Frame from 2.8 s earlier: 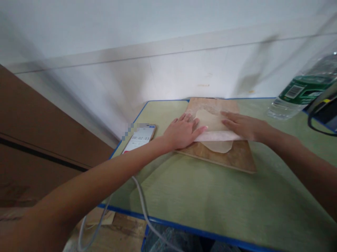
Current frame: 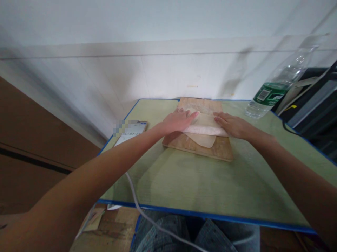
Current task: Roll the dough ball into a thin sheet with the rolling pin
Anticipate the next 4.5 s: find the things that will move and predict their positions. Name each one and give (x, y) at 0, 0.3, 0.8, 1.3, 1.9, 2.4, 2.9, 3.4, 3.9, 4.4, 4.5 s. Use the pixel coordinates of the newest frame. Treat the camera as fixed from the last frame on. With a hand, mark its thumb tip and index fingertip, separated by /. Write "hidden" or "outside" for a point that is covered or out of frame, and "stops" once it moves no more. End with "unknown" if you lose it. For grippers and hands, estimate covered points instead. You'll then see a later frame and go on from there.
floured wooden rolling pin: (201, 130) (204, 128) (206, 131) (208, 135) (206, 143) (209, 145) (206, 130) (199, 117) (204, 125) (198, 124) (198, 125)
left hand: (192, 118)/(195, 114) (194, 107)/(194, 109) (195, 117)/(194, 113) (204, 132)/(197, 124) (223, 163)/(204, 136) (197, 150)/(202, 143) (191, 127)/(191, 125) (182, 119)/(180, 118) (190, 119)/(194, 112) unknown
right hand: (214, 118)/(209, 116) (214, 111)/(210, 113) (211, 119)/(206, 118) (211, 123)/(206, 117) (223, 133)/(215, 123) (230, 146)/(225, 133) (225, 143)/(225, 141) (217, 118)/(218, 118) (216, 137)/(218, 133) (207, 152)/(188, 146) (200, 157)/(180, 151)

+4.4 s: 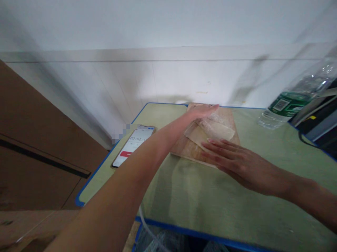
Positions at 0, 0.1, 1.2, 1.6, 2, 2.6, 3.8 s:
floured wooden rolling pin: (211, 133) (209, 133) (202, 138) (199, 139) (195, 137) (190, 138) (213, 144)
right hand: (220, 164)/(199, 156) (213, 169)/(192, 162) (195, 178)/(175, 173) (189, 181)/(171, 177) (184, 187)/(168, 179) (175, 192)/(155, 181) (225, 185)/(206, 193)

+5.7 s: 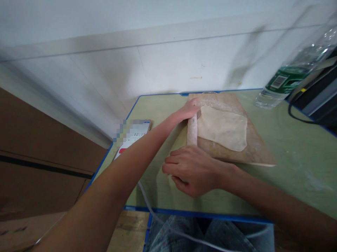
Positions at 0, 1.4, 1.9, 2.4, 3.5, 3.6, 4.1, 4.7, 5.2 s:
floured wooden rolling pin: (192, 132) (205, 133) (195, 132) (190, 131) (226, 123) (227, 124) (228, 123) (237, 122) (239, 122)
right hand: (175, 177)/(171, 178) (205, 172)/(196, 182) (194, 175)/(189, 182) (178, 175)/(174, 180) (241, 154)/(217, 148) (243, 153)/(219, 147) (251, 148)/(231, 135) (263, 150)/(249, 123) (260, 142)/(252, 119)

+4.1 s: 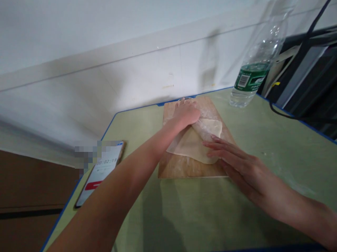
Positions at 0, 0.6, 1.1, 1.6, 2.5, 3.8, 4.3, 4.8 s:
floured wooden rolling pin: (203, 133) (213, 131) (216, 130) (218, 129) (227, 127) (194, 140) (193, 136) (187, 130)
left hand: (195, 112)/(199, 108) (207, 106)/(207, 105) (208, 104)/(209, 103) (211, 101)/(212, 100) (234, 90)/(233, 90) (178, 135)/(176, 133) (184, 136)/(178, 132) (182, 133)/(177, 127)
right hand: (223, 166)/(201, 152) (238, 163)/(218, 136) (233, 156)/(220, 131) (231, 152)/(220, 128) (241, 145)/(233, 129) (227, 140)/(213, 127) (204, 131)/(200, 120) (188, 117)/(188, 113)

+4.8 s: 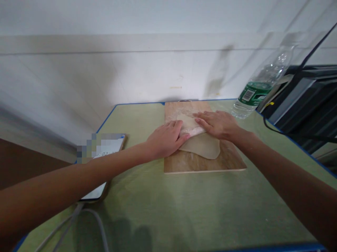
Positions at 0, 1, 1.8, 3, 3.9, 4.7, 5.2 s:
floured wooden rolling pin: (192, 132) (188, 127) (184, 122) (175, 116) (179, 117) (185, 121) (179, 114)
left hand: (189, 134)/(182, 128) (186, 137)/(182, 125) (173, 119)/(173, 122) (159, 102)/(162, 105) (164, 107)/(162, 115) (182, 134)/(174, 127) (173, 109)/(165, 113)
right hand: (195, 119)/(193, 116) (181, 114)/(178, 109) (177, 99)/(178, 99) (177, 81)/(179, 87) (183, 83)/(186, 90) (195, 112)/(190, 111) (182, 103)/(180, 105)

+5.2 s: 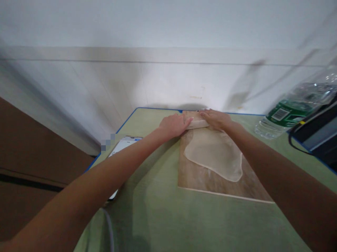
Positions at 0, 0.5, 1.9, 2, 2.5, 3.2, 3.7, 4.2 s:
floured wooden rolling pin: (196, 124) (195, 122) (199, 127) (198, 125) (193, 121) (202, 131) (206, 137) (244, 125)
left hand: (192, 119)/(182, 121) (189, 113)/(180, 117) (196, 126)/(184, 123) (194, 121)/(183, 121) (189, 109)/(180, 117) (204, 142)/(190, 130) (209, 163)/(196, 137) (192, 147)/(193, 143)
right hand: (201, 113)/(198, 114) (200, 112)/(197, 112) (208, 120)/(206, 116) (206, 117)/(204, 114) (202, 110)/(200, 108) (216, 127)/(212, 123) (224, 136)/(220, 130) (254, 145)/(260, 152)

